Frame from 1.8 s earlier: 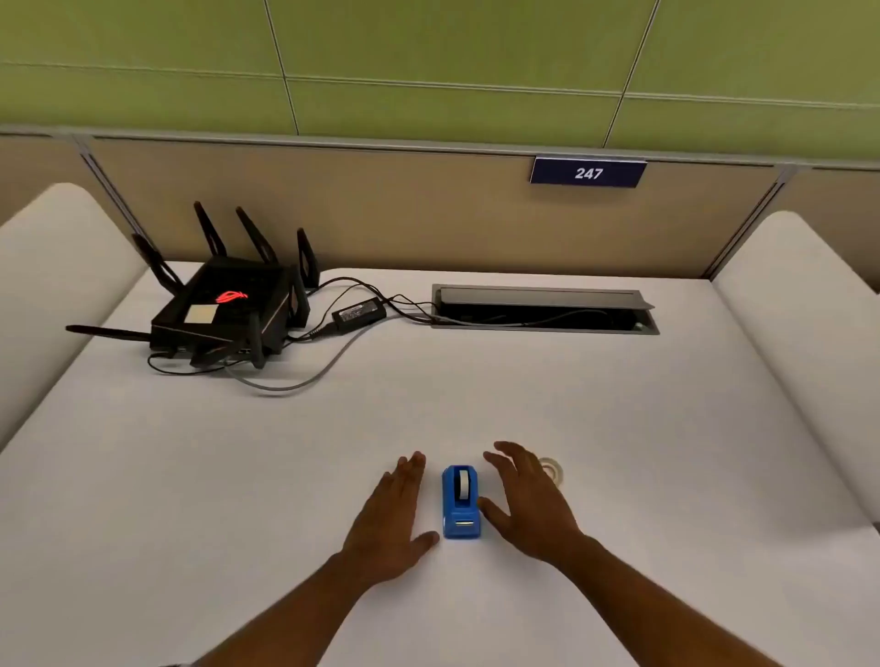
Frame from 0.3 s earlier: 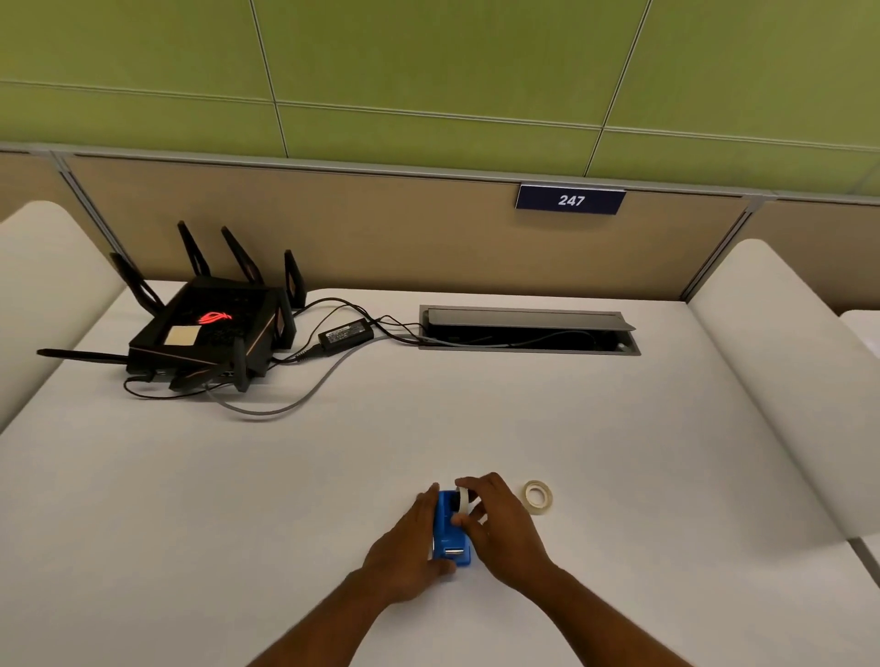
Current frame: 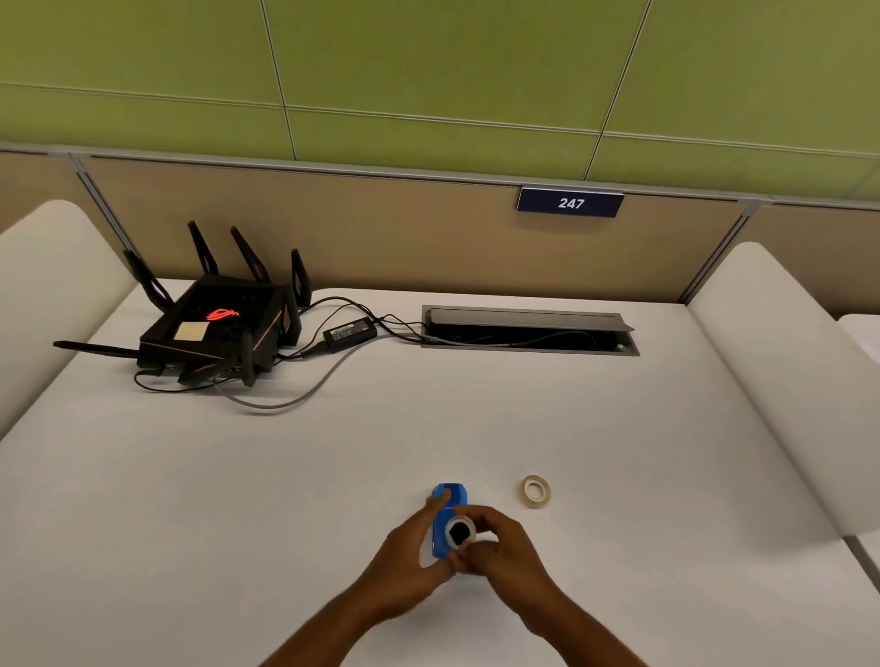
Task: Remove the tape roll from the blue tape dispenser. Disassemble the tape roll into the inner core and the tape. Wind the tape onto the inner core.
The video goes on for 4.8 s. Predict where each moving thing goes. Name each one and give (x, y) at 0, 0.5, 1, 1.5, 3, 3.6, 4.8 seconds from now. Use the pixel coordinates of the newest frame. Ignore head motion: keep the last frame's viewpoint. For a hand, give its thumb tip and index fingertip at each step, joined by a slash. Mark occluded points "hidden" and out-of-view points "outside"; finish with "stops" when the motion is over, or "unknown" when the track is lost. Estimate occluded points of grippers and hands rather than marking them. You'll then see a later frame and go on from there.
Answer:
white tape roll: (461, 532) (410, 562) (347, 572) (330, 575) (368, 546) (364, 521) (364, 528)
black inner core: (461, 532) (410, 561) (347, 573) (330, 575) (335, 556) (335, 557) (449, 525)
left hand: (463, 556)/(445, 489) (401, 566)/(400, 559) (339, 575)/(337, 572) (324, 570)/(321, 572) (334, 576)/(327, 538) (341, 566)/(340, 553) (453, 535)/(454, 502)
right hand: (462, 552)/(453, 517) (408, 570)/(411, 540) (352, 577)/(352, 565) (336, 578)/(338, 571) (374, 543)/(379, 541) (378, 512)/(380, 521) (521, 511)/(517, 470)

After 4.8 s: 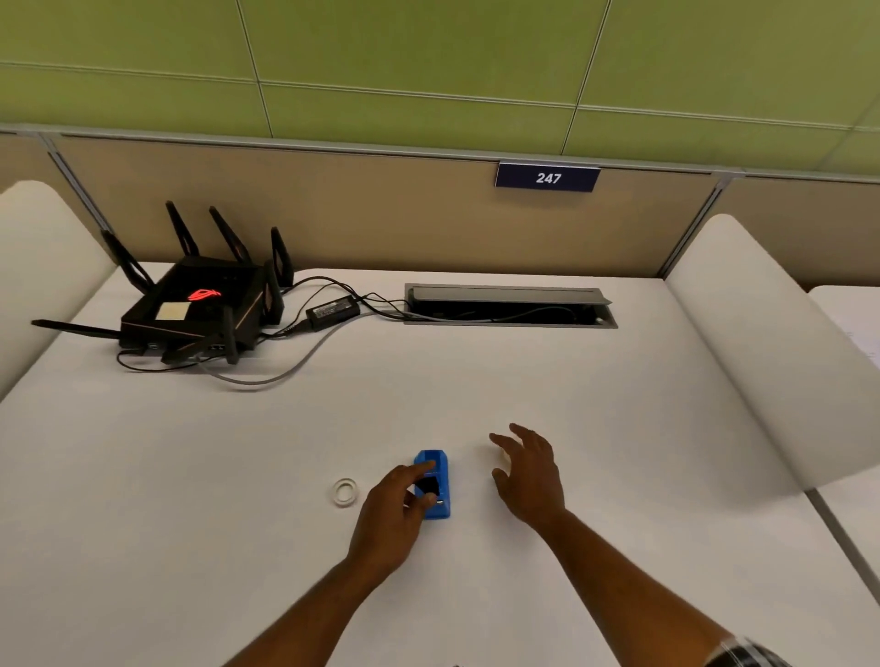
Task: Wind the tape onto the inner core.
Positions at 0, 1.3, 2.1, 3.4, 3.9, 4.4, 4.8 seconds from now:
black inner core: (428, 485) (500, 487) (500, 492) (507, 489) (499, 490) (497, 488) (502, 494)
beige tape roll: hidden (516, 490) (516, 493) (503, 491) stops
left hand: (432, 495)/(432, 464) (501, 493)/(498, 475) (500, 500)/(503, 481) (521, 487)/(507, 483) (511, 484)/(499, 481) (504, 482)/(489, 480) (513, 487)/(499, 484)
right hand: (499, 473)/(495, 436) (512, 501)/(510, 468) (516, 503)/(513, 463) (495, 515)/(497, 472) (489, 519)/(490, 475) (486, 519)/(487, 476) (494, 520)/(492, 479)

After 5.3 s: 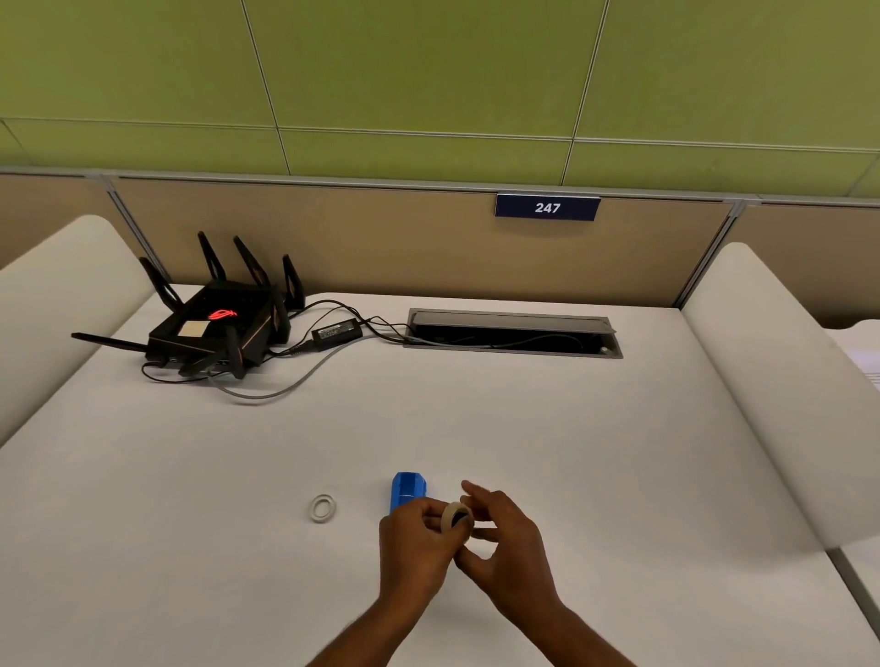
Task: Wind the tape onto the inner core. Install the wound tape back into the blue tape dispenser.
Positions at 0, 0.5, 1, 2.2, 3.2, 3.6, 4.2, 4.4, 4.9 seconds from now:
blue tape dispenser: (407, 491) (407, 491) (407, 491) (407, 491) (407, 491) (398, 507) stops
black inner core: (459, 518) (475, 502) (475, 502) (433, 490) (404, 483) (401, 483) (399, 487) stops
beige tape roll: (455, 517) (470, 500) (470, 502) (440, 493) (411, 485) (408, 484) (407, 490) stops
left hand: (470, 514)/(453, 505) (488, 496)/(466, 476) (483, 495)/(472, 481) (436, 501)/(437, 490) (363, 486)/(368, 472) (387, 487)/(392, 466) (389, 494)/(392, 469) (391, 498)/(393, 470) (395, 496)/(399, 470)
right hand: (446, 547)/(460, 488) (460, 525)/(496, 469) (461, 526)/(495, 468) (440, 511)/(449, 467) (402, 501)/(409, 463) stops

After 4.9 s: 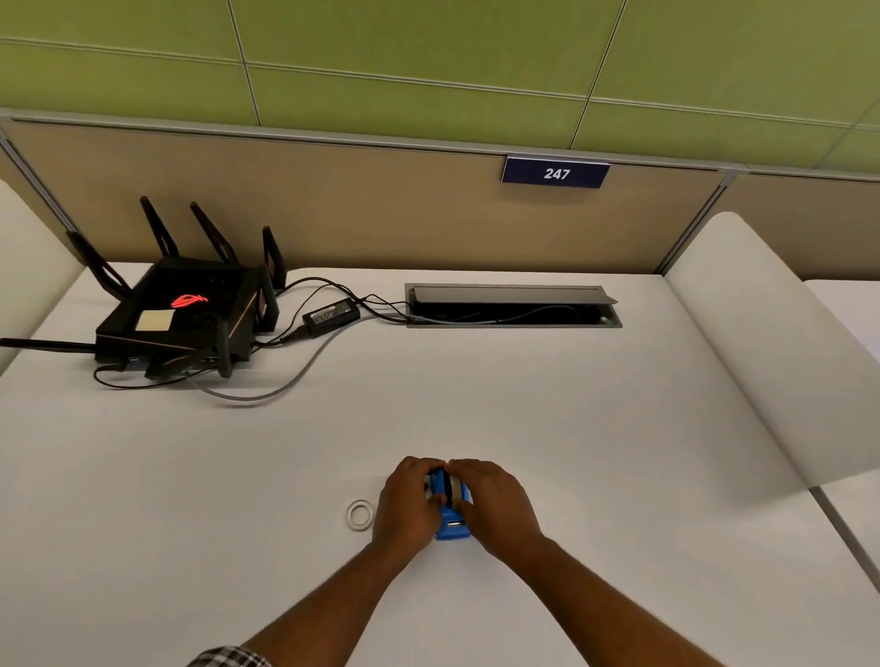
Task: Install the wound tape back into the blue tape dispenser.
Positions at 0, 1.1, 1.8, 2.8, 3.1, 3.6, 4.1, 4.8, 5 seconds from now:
left hand: (442, 493)/(443, 466) (458, 493)/(440, 454) (462, 503)/(443, 466) (468, 501)/(444, 464) (467, 503)/(442, 466) (468, 493)/(442, 463) (470, 505)/(442, 464) stops
right hand: (454, 495)/(448, 459) (462, 479)/(448, 467) (457, 463)/(447, 460) (459, 467)/(454, 463) (460, 465)/(457, 464) (459, 462)/(454, 462) (456, 464)/(454, 460) (462, 467)/(451, 462) (453, 475)/(452, 463)

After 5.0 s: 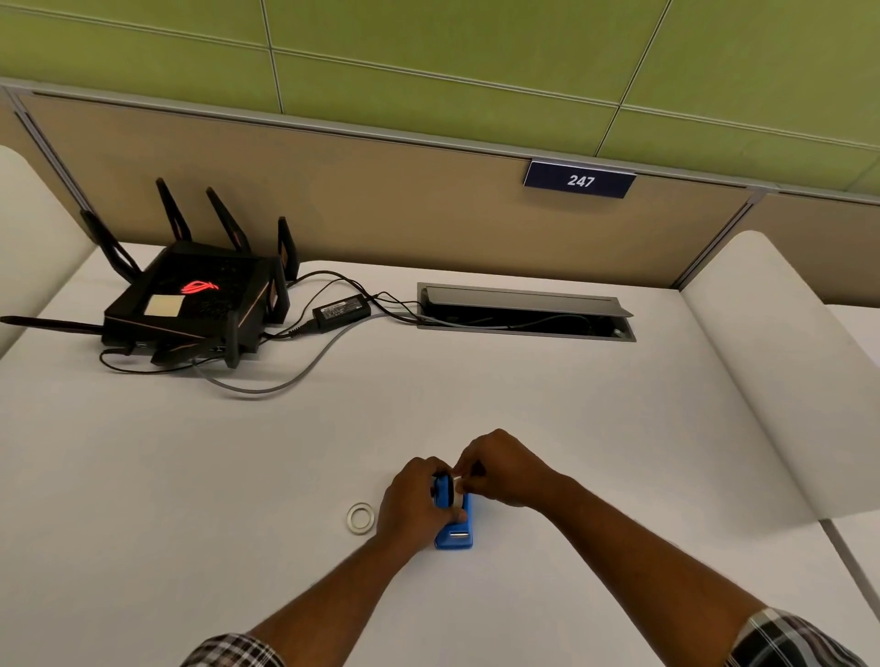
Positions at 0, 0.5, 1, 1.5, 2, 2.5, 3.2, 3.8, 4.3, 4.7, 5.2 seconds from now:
left hand: (469, 515)/(448, 474) (472, 519)/(447, 474) (472, 519)/(451, 476) (459, 511)/(459, 471) (458, 510)/(455, 468) stops
right hand: (459, 484)/(457, 472) (468, 465)/(461, 471) (466, 473)/(460, 477) (462, 519)/(457, 517) (485, 512)/(469, 532) (461, 515)/(457, 527) (463, 532)/(461, 548) (468, 532)/(465, 553) (465, 535)/(465, 556) (464, 542)/(460, 560) (467, 531)/(463, 552)

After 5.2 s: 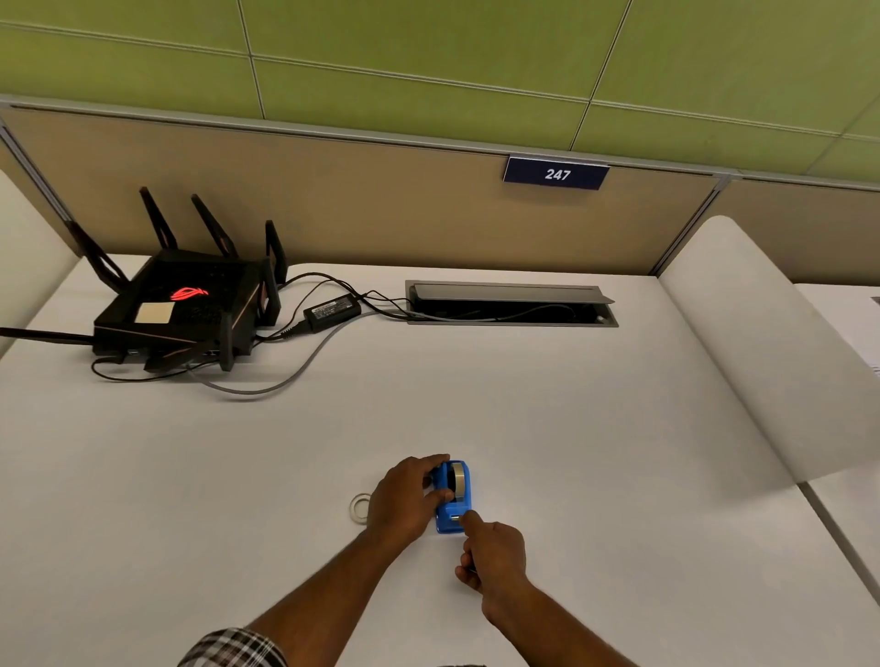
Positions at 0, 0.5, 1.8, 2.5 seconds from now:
blue tape dispenser: (452, 499) (453, 498) (464, 411) (459, 405)
black inner core: (451, 479) (451, 479) (460, 397) (455, 393)
beige tape roll: (458, 480) (458, 480) (467, 396) (462, 391)
left hand: (452, 491)/(442, 452) (429, 502)/(434, 480) (453, 392)/(467, 392) (440, 404)/(441, 393)
right hand: (467, 514)/(465, 534) (496, 519)/(489, 519) (482, 415)/(464, 399) (479, 408)/(467, 398)

